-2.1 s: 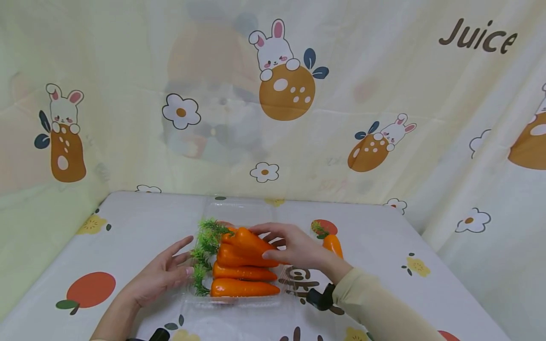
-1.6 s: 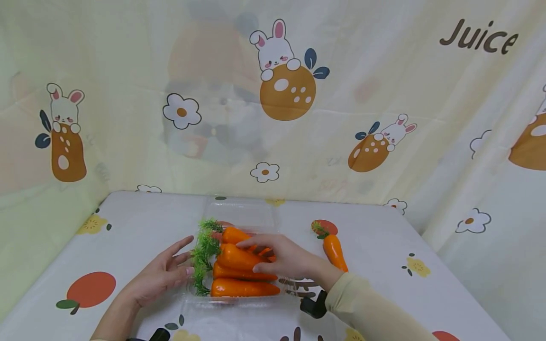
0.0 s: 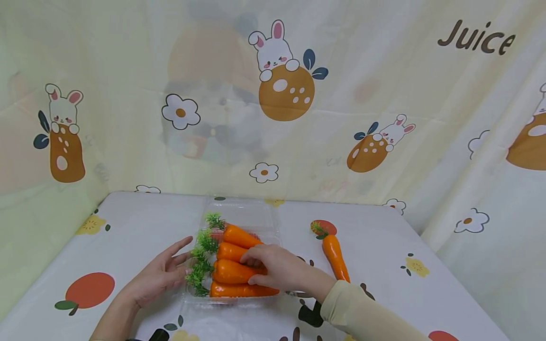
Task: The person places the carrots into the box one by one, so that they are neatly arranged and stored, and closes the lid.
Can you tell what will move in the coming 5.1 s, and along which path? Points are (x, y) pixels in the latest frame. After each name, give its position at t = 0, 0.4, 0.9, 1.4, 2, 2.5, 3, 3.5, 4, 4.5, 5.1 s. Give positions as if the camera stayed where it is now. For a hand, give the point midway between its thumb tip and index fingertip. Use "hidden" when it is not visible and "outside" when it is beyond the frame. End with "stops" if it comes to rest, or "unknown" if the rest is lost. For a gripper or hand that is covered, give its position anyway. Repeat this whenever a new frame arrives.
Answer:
orange toy carrot with green leaves: (334, 256) (334, 256) (334, 256) (334, 256) (334, 256) (334, 256) (336, 259) (335, 259) (336, 258) (339, 251) (335, 238)
right hand: (256, 271) (260, 266) (277, 253) (308, 241) (339, 233) (343, 241) (342, 246) (340, 249) (341, 247) (342, 241) (338, 228)

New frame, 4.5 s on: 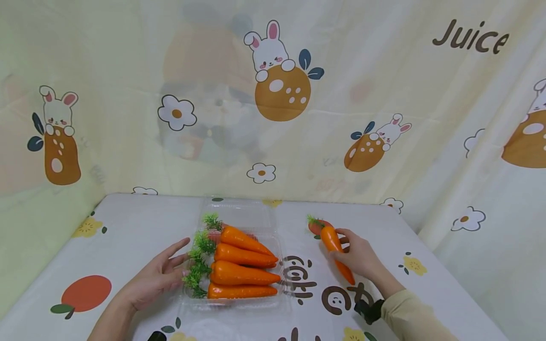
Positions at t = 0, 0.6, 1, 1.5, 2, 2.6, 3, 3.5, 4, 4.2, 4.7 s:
orange toy carrot with green leaves: (335, 250) (331, 237) (319, 228) (296, 224) (272, 229) (253, 239) (242, 245) (242, 255) stops
right hand: (340, 240) (336, 227) (324, 219) (302, 218) (279, 224) (261, 233) (254, 241) (250, 249) stops

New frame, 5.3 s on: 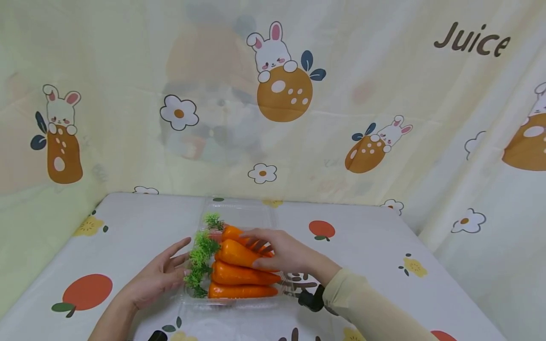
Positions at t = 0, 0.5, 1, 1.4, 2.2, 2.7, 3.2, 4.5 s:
clear plastic box with hinged lid: (236, 262) (236, 262) (236, 262) (236, 262) (236, 262) (238, 261) (238, 260) (239, 251)
right hand: (255, 247) (273, 239) (290, 232) (294, 229) (290, 225) (286, 223) (284, 224) (287, 222)

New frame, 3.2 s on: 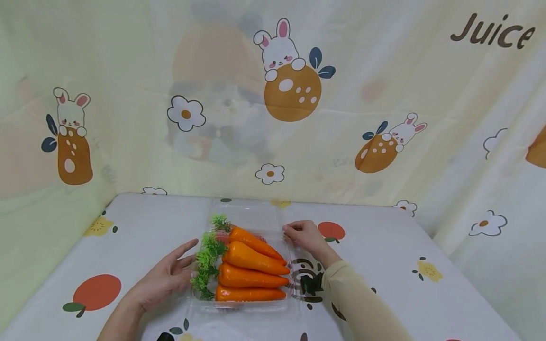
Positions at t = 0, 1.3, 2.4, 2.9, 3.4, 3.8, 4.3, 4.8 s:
right hand: (292, 226) (295, 223) (298, 234) (298, 235) (300, 236) stops

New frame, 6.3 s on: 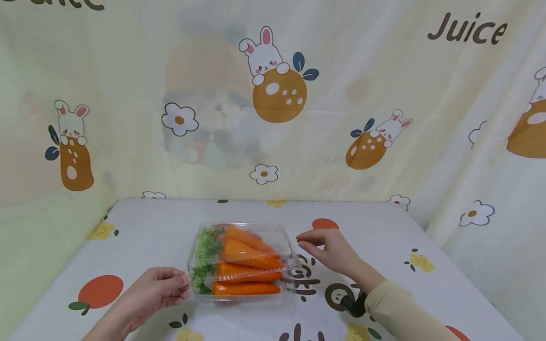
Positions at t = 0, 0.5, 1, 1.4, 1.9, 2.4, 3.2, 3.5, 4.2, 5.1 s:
right hand: (305, 241) (308, 258) (307, 275) (303, 285) (304, 289) (304, 290) (302, 292) stops

